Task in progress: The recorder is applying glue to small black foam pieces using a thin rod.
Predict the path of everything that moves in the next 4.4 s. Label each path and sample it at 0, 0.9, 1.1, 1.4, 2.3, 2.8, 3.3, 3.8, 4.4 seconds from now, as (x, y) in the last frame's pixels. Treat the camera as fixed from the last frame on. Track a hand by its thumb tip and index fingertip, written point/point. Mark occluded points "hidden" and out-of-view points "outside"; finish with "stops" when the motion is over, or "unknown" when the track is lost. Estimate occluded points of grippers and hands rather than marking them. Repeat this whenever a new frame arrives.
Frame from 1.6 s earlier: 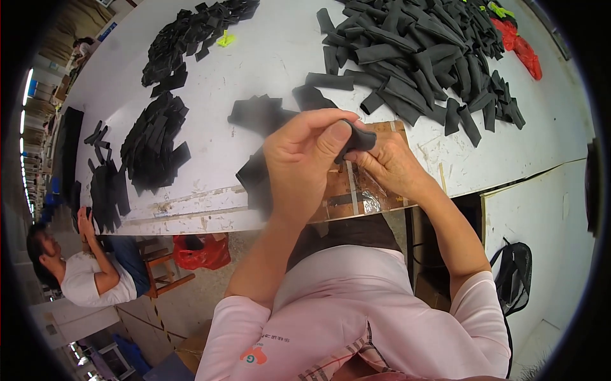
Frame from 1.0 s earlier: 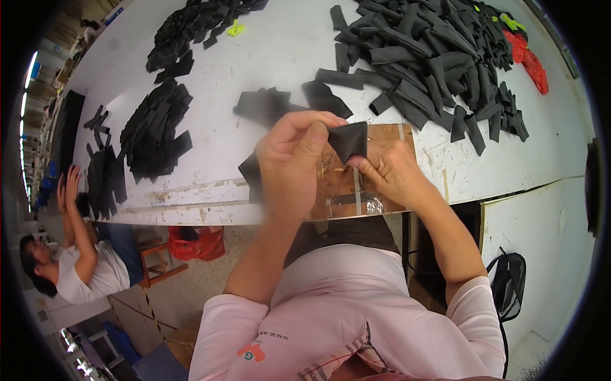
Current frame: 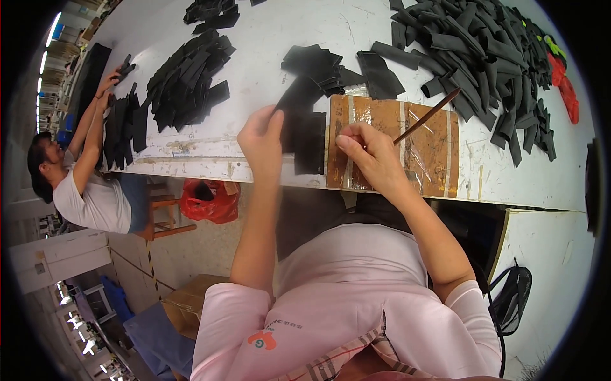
black fabric sleeve: (297, 99) (335, 159) (334, 166) (330, 168) (328, 166) (317, 167) (320, 190) (321, 167) (317, 176)
left hand: (280, 115)/(276, 109) (305, 159)/(307, 157) (312, 163)/(322, 171) (317, 172)/(322, 169) (321, 171)/(314, 162) (309, 168)/(304, 161) (304, 202)/(311, 172) (313, 171)/(309, 161) (311, 183)/(306, 167)
right hand: (344, 137)/(348, 136) (335, 160)/(351, 161) (348, 170)/(350, 163) (354, 172)/(348, 165) (339, 166)/(337, 161) (324, 165)/(328, 170) (328, 173)/(328, 170) (328, 165)/(338, 167) (319, 169)/(332, 175)

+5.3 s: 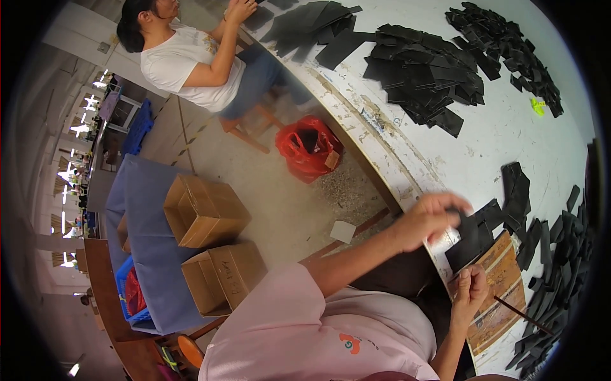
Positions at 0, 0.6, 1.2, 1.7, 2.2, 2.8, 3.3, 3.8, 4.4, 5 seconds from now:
black fabric sleeve: (455, 214) (407, 153) (408, 153) (408, 151) (407, 149) (409, 151) (407, 150) (408, 151) (409, 151) (471, 329)
left hand: (453, 223)/(465, 211) (408, 159)/(411, 151) (407, 157)/(411, 149) (407, 157)/(410, 149) (406, 154)/(409, 147) (408, 156)/(411, 148) (407, 156)/(410, 149) (407, 156)/(410, 149) (407, 156)/(411, 147) (482, 325)/(477, 333)
right hand: (464, 273)/(463, 278) (471, 274)/(471, 279) (472, 272)/(471, 278) (471, 270)/(471, 277) (471, 268)/(471, 274) (471, 270)/(472, 275) (471, 269)/(471, 276) (471, 269)/(472, 276) (472, 268)/(472, 276) (487, 307)/(484, 295)

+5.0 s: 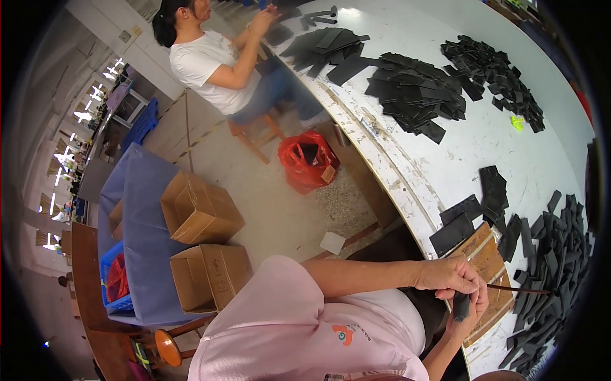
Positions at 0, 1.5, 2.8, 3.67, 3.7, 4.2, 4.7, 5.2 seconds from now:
black fabric sleeve: (461, 305) (514, 271) (515, 273) (517, 293) (516, 295) (519, 285) (518, 274) (515, 282)
left hand: (472, 293)/(468, 303) (518, 263)/(523, 260) (524, 293)/(524, 288) (533, 294)/(537, 289) (533, 294)/(537, 289) (541, 278)/(544, 279) (540, 246)/(541, 260) (533, 273)/(528, 270)
right hand: (474, 286)/(470, 277) (524, 276)/(513, 285) (506, 287)/(505, 289) (508, 290)/(504, 291) (509, 290)/(505, 290) (509, 291)/(508, 289) (502, 288)/(500, 293) (507, 289)/(503, 292)

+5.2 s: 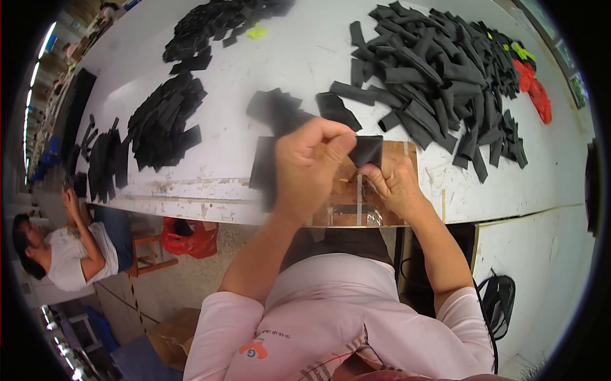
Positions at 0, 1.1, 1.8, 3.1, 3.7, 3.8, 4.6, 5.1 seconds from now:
black fabric sleeve: (366, 150) (454, 146) stops
black fabric sleeve: hidden (308, 191) (328, 215) (358, 215) (352, 200) (351, 201) (427, 165) (406, 113)
left hand: (351, 138)/(347, 140) (304, 195)/(290, 168) (319, 211)/(322, 206) (343, 226)/(346, 204) (345, 205)/(338, 202) (345, 206)/(338, 207) (403, 166)/(407, 146) (390, 105)/(385, 101)
right hand: (360, 171)/(367, 171) (316, 185)/(326, 178) (336, 218)/(341, 208) (362, 195)/(354, 188) (366, 191)/(363, 192) (365, 195)/(363, 197) (449, 151)/(427, 132) (422, 105)/(407, 102)

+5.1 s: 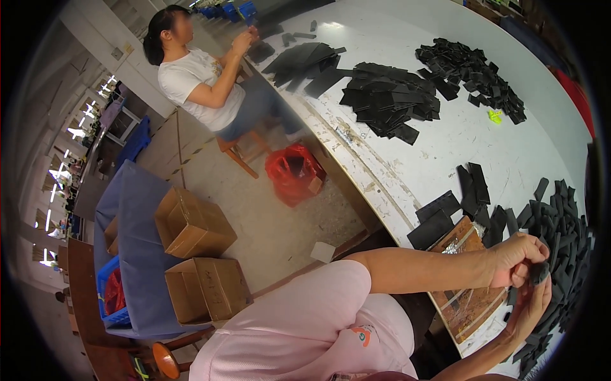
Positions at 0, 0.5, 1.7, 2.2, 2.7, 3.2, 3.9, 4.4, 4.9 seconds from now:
black fabric sleeve: (538, 272) (536, 257) (511, 285) (511, 283) (509, 271) (508, 284) (503, 266) hidden hidden
black fabric sleeve: hidden hidden hidden hidden hidden hidden hidden (474, 183) (487, 161)
left hand: (542, 261)/(541, 256) (525, 247)/(525, 240) (509, 269)/(507, 272) (514, 275)/(520, 272) (514, 268)/(522, 259) (509, 283)/(511, 281) (517, 251)/(519, 255) (475, 166)/(467, 150) (482, 149)/(479, 145)
right hand: (545, 276)/(540, 267) (531, 264)/(526, 262) (506, 283)/(504, 275) (520, 288)/(511, 286) (499, 279)/(502, 280) (491, 282)/(493, 280) (490, 283)/(488, 285) (568, 284)/(558, 266) (449, 297)/(451, 297)

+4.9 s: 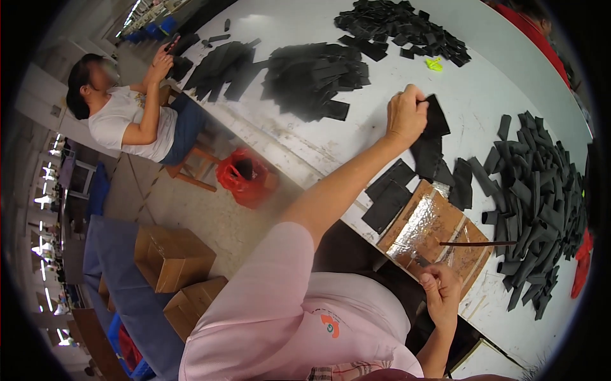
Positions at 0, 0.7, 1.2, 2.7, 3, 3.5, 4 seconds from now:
black fabric sleeve: (433, 116) (419, 268) (417, 265) (419, 260) (424, 255) (425, 250) (432, 308)
left hand: (425, 106)/(420, 101) (407, 225)/(420, 226) (409, 257)/(415, 257) (412, 259)/(423, 240) (418, 269)/(439, 241) (411, 248)/(422, 241) (422, 313)/(447, 301)
right hand: (422, 275)/(427, 273) (425, 261)/(428, 263) (415, 267)/(427, 265) (430, 249)/(423, 239) (442, 257)/(438, 254) (429, 255)/(430, 260) (443, 288)/(441, 292)

